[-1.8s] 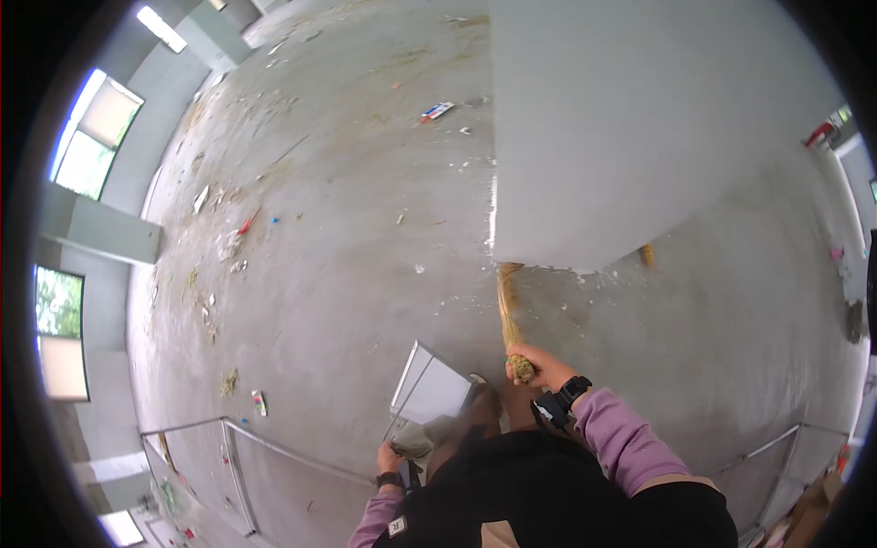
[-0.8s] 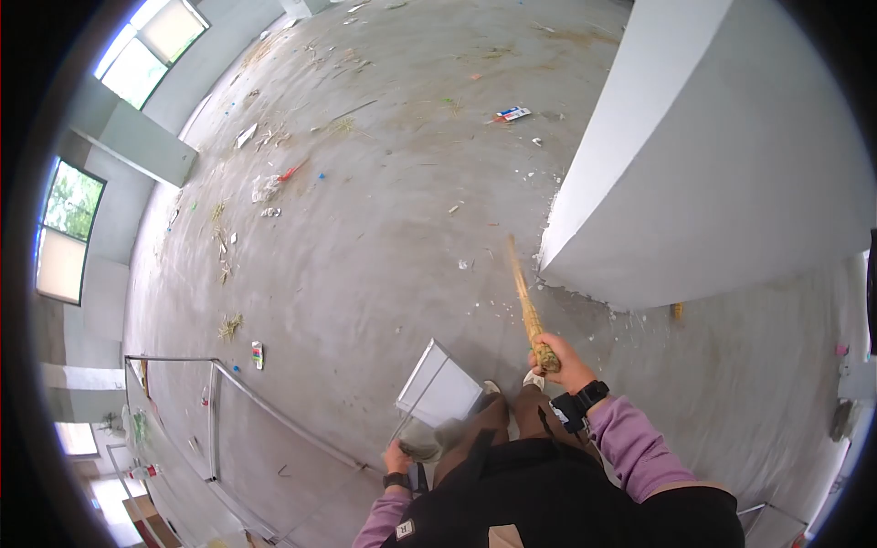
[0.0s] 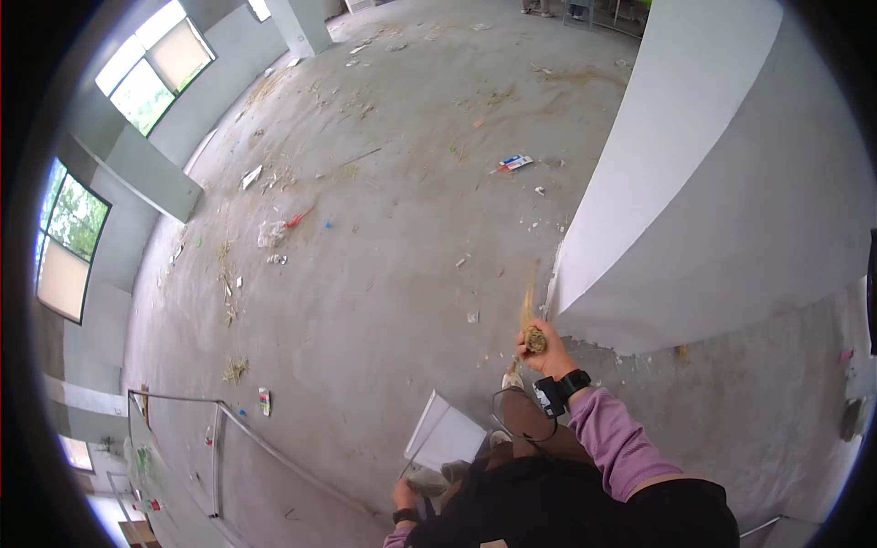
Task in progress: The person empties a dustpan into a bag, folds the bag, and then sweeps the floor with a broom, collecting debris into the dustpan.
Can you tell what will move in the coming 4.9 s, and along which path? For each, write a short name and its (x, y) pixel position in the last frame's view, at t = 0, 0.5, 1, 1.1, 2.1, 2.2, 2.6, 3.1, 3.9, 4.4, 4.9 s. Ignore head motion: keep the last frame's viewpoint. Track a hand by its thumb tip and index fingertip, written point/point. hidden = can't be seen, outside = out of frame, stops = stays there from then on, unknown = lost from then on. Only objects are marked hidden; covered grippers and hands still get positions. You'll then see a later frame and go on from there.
straw hand broom: (529, 312) (510, 247) (544, 236) (542, 235) (467, 235) (450, 216) (472, 199) (481, 174) (532, 148) (471, 130) (447, 172)
metal dustpan with long handle: (445, 434) (443, 390) (444, 326) (442, 325) (420, 323) (416, 322) (402, 328) (411, 313) (421, 291) (419, 284) (404, 291)
olive green woven sack: (436, 481) (430, 440) (422, 382) (419, 379) (401, 371) (399, 370) (392, 373) (403, 353) (410, 340) (410, 329) (402, 339)
crumpled white paper scrap: (540, 190) (540, 190) (540, 190) (540, 190) (540, 190) (540, 190) (540, 190) (540, 190) (540, 190) (442, 111) (450, 183)
left hand: (412, 482)/(410, 481) (403, 450)/(400, 451) (398, 399)/(391, 393) (394, 392)/(388, 387) (376, 384)/(371, 379) (373, 380)/(368, 380) (370, 389)/(361, 382) (374, 365)/(371, 359) (390, 359)/(381, 356) (389, 348)/(385, 349) (383, 359)/(381, 359)
right hand: (531, 320)/(528, 327) (506, 269)/(504, 274) (521, 251)/(518, 253) (508, 248)/(506, 247) (444, 259)/(446, 264) (445, 233)/(445, 238) (489, 211)/(487, 217) (479, 187)/(480, 193) (524, 167)/(525, 172) (488, 146)/(484, 154) (456, 191)/(457, 197)

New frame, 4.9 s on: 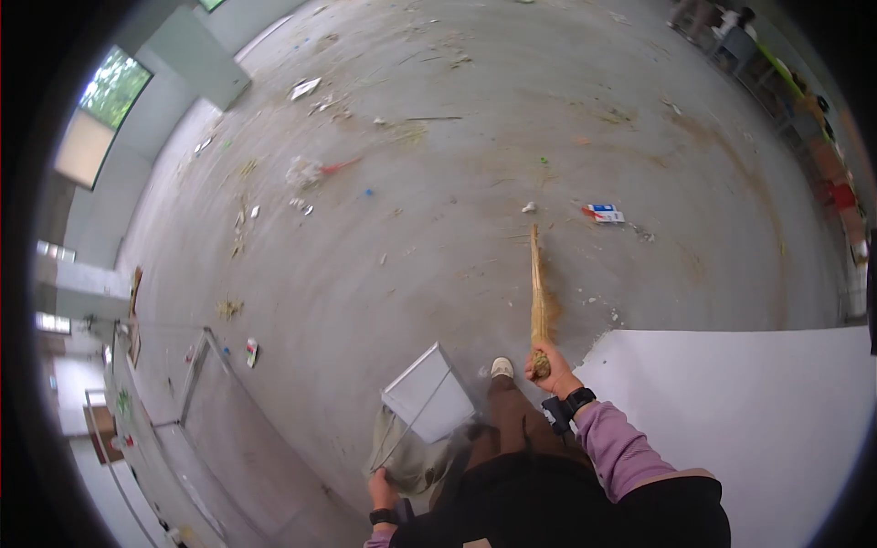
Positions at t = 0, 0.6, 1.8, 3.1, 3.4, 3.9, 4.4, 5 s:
straw hand broom: (540, 301) (395, 387) (414, 355) (341, 409) (315, 479) (307, 490) (309, 376) (251, 416)
metal dustpan with long handle: (429, 395) (389, 465) (415, 494) (409, 500) (409, 507) (405, 504) (402, 493) (373, 484)
olive green woven sack: (411, 455) (399, 528) (437, 544) (437, 535) (448, 540) (444, 543) (435, 533) (410, 523)
left hand: (388, 473)/(385, 469) outside outside outside outside outside (429, 546)/(435, 547) (407, 544)/(415, 541)
right hand: (538, 342)/(536, 349) (439, 421)/(438, 428) (456, 365)/(459, 373) (384, 419)/(391, 427) (342, 472)/(348, 473) (308, 462)/(312, 467) (336, 357)/(337, 368) (278, 421)/(283, 424)

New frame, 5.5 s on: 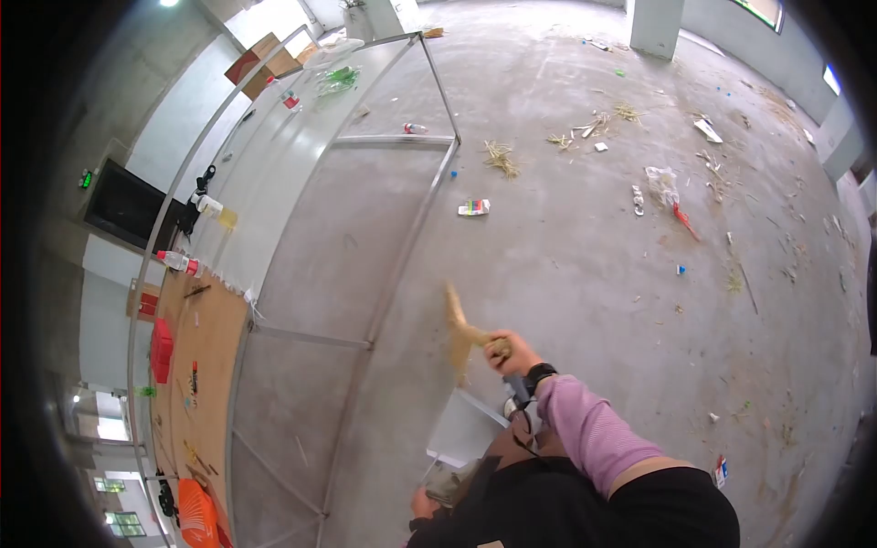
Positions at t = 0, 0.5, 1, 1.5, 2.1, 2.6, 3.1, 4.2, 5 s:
straw hand broom: (463, 333) (595, 316) (650, 327) (487, 288) (418, 217) (482, 178) (599, 206) (680, 473) (727, 456)
metal dustpan with long handle: (463, 429) (467, 425) (459, 422) (444, 418) (446, 380) (465, 336) (463, 319) (514, 341) (657, 352)
olive green woven sack: (449, 482) (446, 474) (451, 468) (441, 463) (446, 442) (447, 397) (434, 367) (476, 349) (618, 327)
small multicolored drink carton: (474, 207) (474, 207) (474, 207) (474, 207) (474, 207) (474, 207) (611, 179) (662, 276) (662, 276)
left hand: (432, 488)/(431, 487) (422, 472)/(428, 474) (428, 470)/(429, 472) (414, 460)/(420, 461) (431, 454)/(427, 448) (420, 412)/(420, 410) (409, 371)/(404, 370) (453, 315)/(450, 319) (623, 292)/(616, 295)
right hand: (494, 336)/(498, 342) (649, 343)/(638, 346) (655, 361)/(647, 367) (532, 322)/(523, 332) (441, 217)/(443, 223) (528, 182)/(518, 192) (645, 237)/(628, 240) (677, 468)/(673, 467) (729, 428)/(725, 430)

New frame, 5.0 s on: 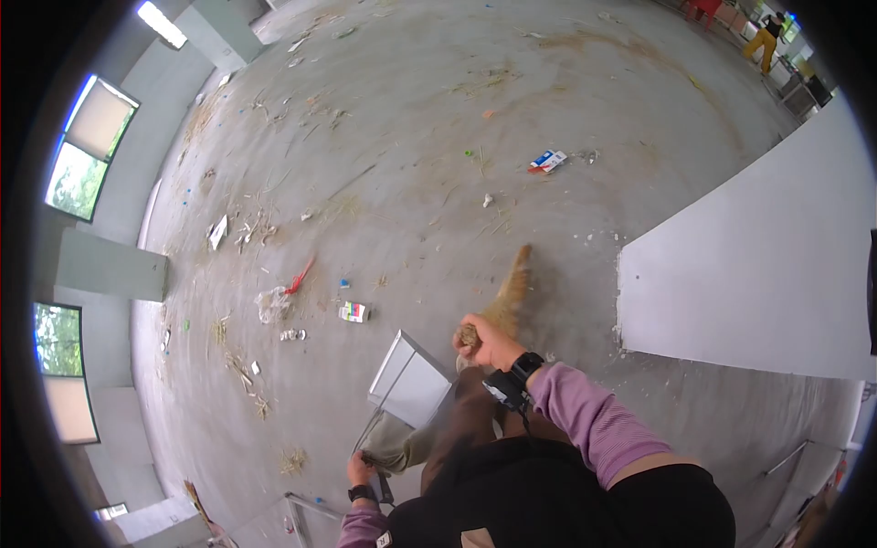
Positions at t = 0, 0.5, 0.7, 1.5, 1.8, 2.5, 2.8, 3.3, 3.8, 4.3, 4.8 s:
straw hand broom: (503, 304) (462, 240) (516, 252) (589, 239) (644, 279) (651, 358) (649, 355) (652, 366) (669, 386) (687, 347) (674, 328)
metal dustpan with long handle: (410, 381) (406, 357) (405, 356) (473, 265) (535, 239) (614, 270) (623, 274) (641, 294) (638, 276) (645, 270) (649, 287)
olive green woven sack: (393, 443) (387, 408) (386, 404) (442, 315) (493, 277) (576, 232) (597, 241) (614, 263) (605, 256) (617, 256) (619, 253)
left hand: (360, 450)/(365, 456) (364, 417)/(359, 412) (364, 410)/(360, 403) (404, 318)/(404, 310) (464, 263)/(465, 260) (572, 234)/(564, 238) (601, 253)/(590, 253) (620, 265)/(612, 269) (609, 250)/(605, 254) (629, 257)/(622, 261) (631, 295)/(624, 302)
right hand: (464, 322)/(467, 328) (505, 279)/(501, 285) (528, 290)/(527, 296) (622, 297)/(618, 306) (650, 346)/(646, 354) (638, 410)/(631, 419) (630, 403)/(623, 402) (632, 419)/(622, 410) (662, 400)/(659, 398) (679, 334)/(671, 331) (650, 308)/(642, 304)

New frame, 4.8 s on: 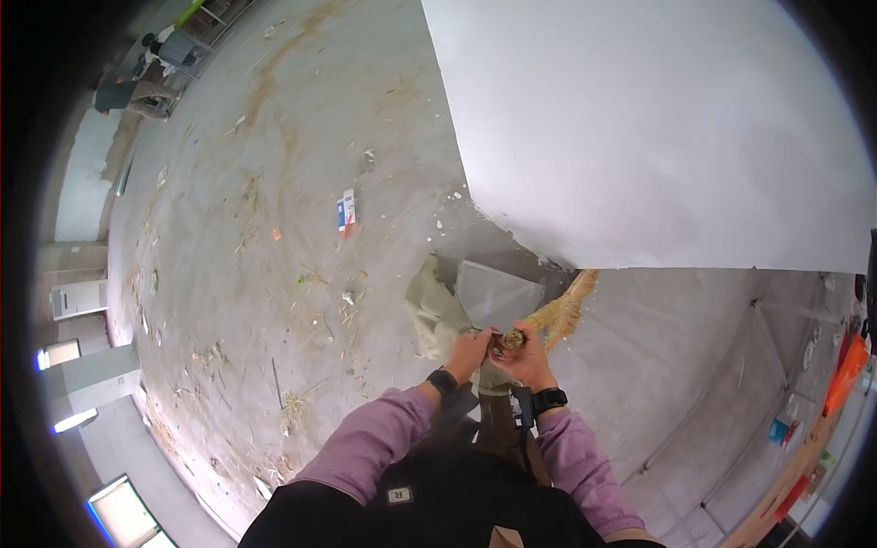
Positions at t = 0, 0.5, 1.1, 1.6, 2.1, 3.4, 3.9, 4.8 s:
straw hand broom: (559, 312) (556, 312) (578, 329) (593, 338) (602, 344) (593, 347) stops
metal dustpan with long handle: (497, 296) (501, 289) (514, 295) (539, 316) (547, 325) (548, 331) stops
olive green woven sack: (436, 312) (438, 311) (446, 318) (487, 273) (527, 245) (520, 246) (530, 249) (516, 233)
left hand: (486, 335)/(489, 341) (479, 335)/(482, 338) (417, 302)/(418, 310) (453, 225)/(453, 231) (484, 188)/(489, 194) (480, 219)/(477, 188) (518, 240)/(531, 214) (506, 201)/(503, 190)
right hand: (513, 332)/(504, 331) (524, 330)/(513, 330) (575, 358)/(565, 364) (589, 383)/(577, 387) (593, 401)/(580, 402) (573, 400)/(569, 396) (570, 400)/(562, 394) (567, 399)/(560, 393)

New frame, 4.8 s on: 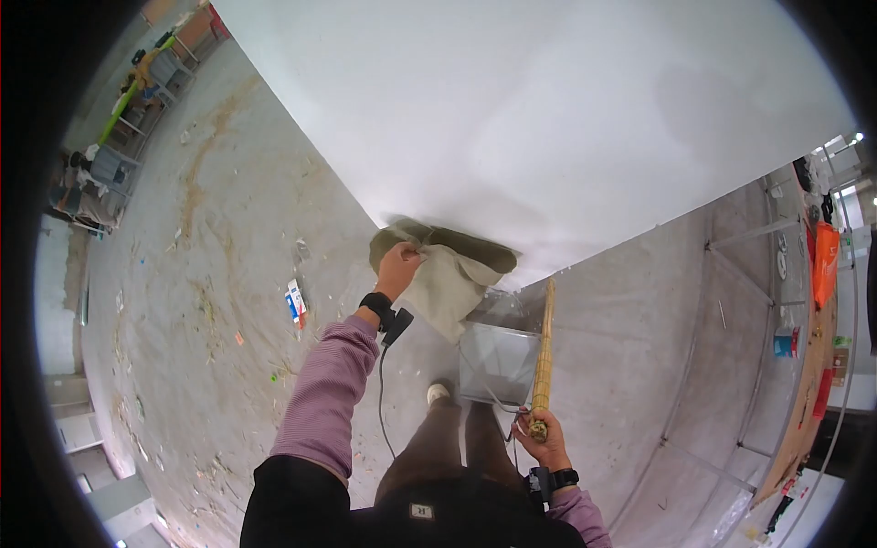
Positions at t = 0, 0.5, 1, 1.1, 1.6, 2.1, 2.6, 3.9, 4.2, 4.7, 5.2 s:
straw hand broom: (544, 359) (548, 358) (553, 360) (551, 357) (590, 392) (660, 431) (678, 417) (742, 349) (745, 308) (749, 262) (740, 229)
metal dustpan with long handle: (499, 363) (503, 365) (505, 365) (502, 368) (523, 373) (551, 391) (571, 383) (632, 370) (630, 342) (640, 290) (650, 299)
left hand: (416, 255)/(412, 245) (416, 316)/(414, 306) (495, 423)/(497, 403) (504, 424)/(504, 403) (507, 422)/(508, 418) (529, 419)/(536, 403) (564, 404)/(555, 407) (611, 388)/(609, 397) (619, 360)/(618, 370) (638, 334)/(638, 345) (653, 335)/(653, 344)
right hand: (535, 412)/(527, 410) (538, 413)/(528, 409) (520, 409)/(520, 406) (517, 409)/(518, 406) (555, 448)/(554, 438) (664, 477)/(656, 474) (684, 452)/(677, 454) (751, 348)/(750, 352) (756, 312)/(755, 315) (754, 264)/(752, 268) (726, 215)/(726, 219)

